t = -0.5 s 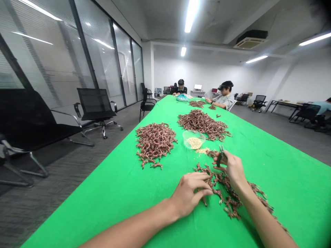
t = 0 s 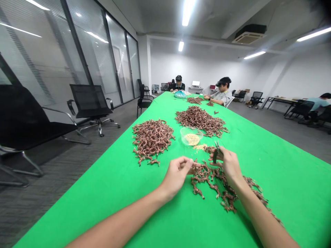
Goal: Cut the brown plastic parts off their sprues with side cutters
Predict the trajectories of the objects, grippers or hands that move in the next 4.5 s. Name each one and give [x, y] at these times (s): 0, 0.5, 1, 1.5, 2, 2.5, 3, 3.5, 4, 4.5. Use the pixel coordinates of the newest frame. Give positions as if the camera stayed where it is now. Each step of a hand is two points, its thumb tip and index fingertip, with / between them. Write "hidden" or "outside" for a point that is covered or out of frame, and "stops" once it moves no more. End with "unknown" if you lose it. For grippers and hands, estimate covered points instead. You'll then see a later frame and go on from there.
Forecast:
black-handled side cutters: [216, 153] [210, 155] [204, 162] [202, 163] [202, 164] [202, 165] [199, 162] [193, 162] stops
small brown plastic part with sprue: [194, 166] [187, 162] [188, 156] [191, 158] [192, 160] [190, 158] [188, 157] [178, 157] stops
left hand: [196, 161]/[198, 166] [190, 163]/[186, 157] [193, 161]/[189, 155] [193, 161]/[191, 157] [194, 163]/[191, 158] [194, 163]/[190, 157] [193, 161]/[188, 155] [186, 159]/[182, 155] [184, 157]/[184, 158] [182, 156]/[181, 159]
right hand: [219, 146]/[213, 153] [212, 151]/[209, 162] [201, 162]/[200, 164] [200, 163]/[198, 163] [198, 164]/[198, 165] [197, 163]/[195, 164] [196, 161]/[195, 169] [193, 162]/[197, 172] stops

